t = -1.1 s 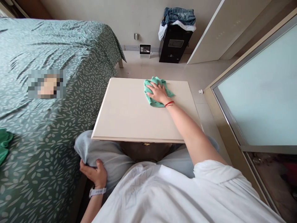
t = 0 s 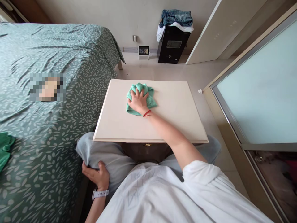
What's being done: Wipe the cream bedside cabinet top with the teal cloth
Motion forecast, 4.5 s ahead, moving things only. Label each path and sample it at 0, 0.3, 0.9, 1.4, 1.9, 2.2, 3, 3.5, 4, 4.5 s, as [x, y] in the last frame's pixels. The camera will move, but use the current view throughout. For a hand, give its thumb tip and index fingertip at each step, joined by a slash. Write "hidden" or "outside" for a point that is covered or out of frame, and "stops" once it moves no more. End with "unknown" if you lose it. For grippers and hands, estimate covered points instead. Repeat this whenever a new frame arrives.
teal cleaning cloth: [141, 99] [119, 104] [138, 103] [188, 105] [171, 107] [144, 105] [121, 113] [173, 105] [184, 114] [125, 113]
right hand: [129, 99]/[131, 92] [107, 109]/[106, 100] [130, 108]/[125, 100] [180, 102]/[179, 95] [160, 105]/[162, 98] [132, 107]/[132, 98] [115, 120]/[108, 113] [162, 105]/[160, 97] [172, 109]/[175, 103] [111, 116]/[113, 105]

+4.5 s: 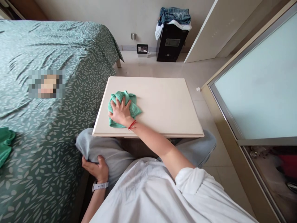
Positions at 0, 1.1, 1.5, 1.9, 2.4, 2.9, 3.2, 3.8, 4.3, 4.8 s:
teal cleaning cloth: [123, 109] [175, 105] [188, 114] [151, 111] [109, 117] [124, 122] [154, 123] [190, 122] [184, 94] [181, 86]
right hand: [110, 112]/[111, 101] [165, 105]/[164, 97] [179, 107]/[183, 102] [141, 110]/[144, 101] [93, 125]/[95, 113] [117, 134]/[110, 122] [145, 134]/[140, 121] [181, 121]/[180, 112] [177, 92]/[179, 86] [172, 83]/[175, 79]

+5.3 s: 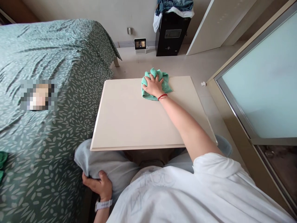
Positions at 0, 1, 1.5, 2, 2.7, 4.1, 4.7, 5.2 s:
teal cleaning cloth: [155, 84] [116, 85] [109, 99] [112, 96] [186, 87] [139, 91] [111, 105] [158, 92]
left hand: [102, 170]/[84, 171] [100, 172]/[81, 174] [98, 171]/[78, 174] [100, 168]/[79, 171] [102, 167]/[82, 169] [102, 167]/[85, 168] stops
right hand: [143, 85]/[144, 78] [104, 88]/[103, 83] [97, 106]/[95, 101] [103, 100]/[100, 94] [178, 84]/[179, 79] [126, 93]/[129, 84] [100, 112]/[97, 103] [147, 93]/[146, 85]

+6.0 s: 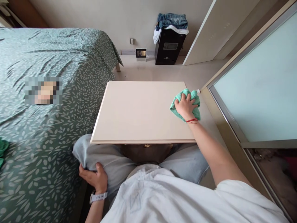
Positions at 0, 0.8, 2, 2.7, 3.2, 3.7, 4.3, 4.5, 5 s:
teal cleaning cloth: [186, 105] [123, 103] [167, 101] [182, 109] [129, 106] [114, 111] [167, 100] [181, 102] [187, 110]
right hand: [177, 99]/[180, 96] [111, 105]/[112, 96] [157, 101]/[156, 93] [169, 106]/[171, 99] [117, 110]/[117, 101] [105, 118]/[100, 110] [157, 101]/[156, 94] [170, 100]/[170, 94] [178, 105]/[180, 101]

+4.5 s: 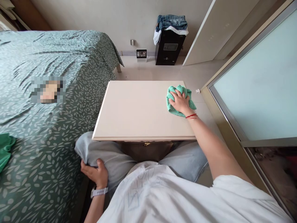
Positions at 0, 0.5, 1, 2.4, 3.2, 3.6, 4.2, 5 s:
teal cleaning cloth: [180, 101] [186, 108] [153, 105] [133, 111] [187, 112] [162, 112] [112, 115] [152, 112]
right hand: [170, 99]/[169, 93] [177, 103]/[180, 100] [142, 105]/[144, 97] [125, 117]/[119, 108] [176, 107]/[178, 101] [152, 110]/[154, 102] [100, 121]/[99, 111] [142, 114]/[140, 105]

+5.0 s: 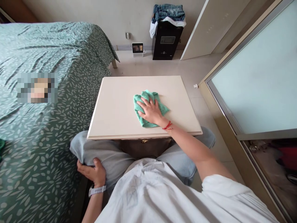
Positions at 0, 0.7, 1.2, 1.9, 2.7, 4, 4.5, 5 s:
teal cleaning cloth: [149, 108] [187, 114] [145, 115] [99, 124] [170, 123] [179, 88] [177, 83] [151, 81]
right hand: [138, 111]/[136, 102] [177, 109]/[180, 103] [132, 117]/[133, 106] [82, 136]/[84, 123] [155, 130]/[156, 117] [169, 85]/[172, 81] [169, 78]/[171, 77] [141, 79]/[143, 77]

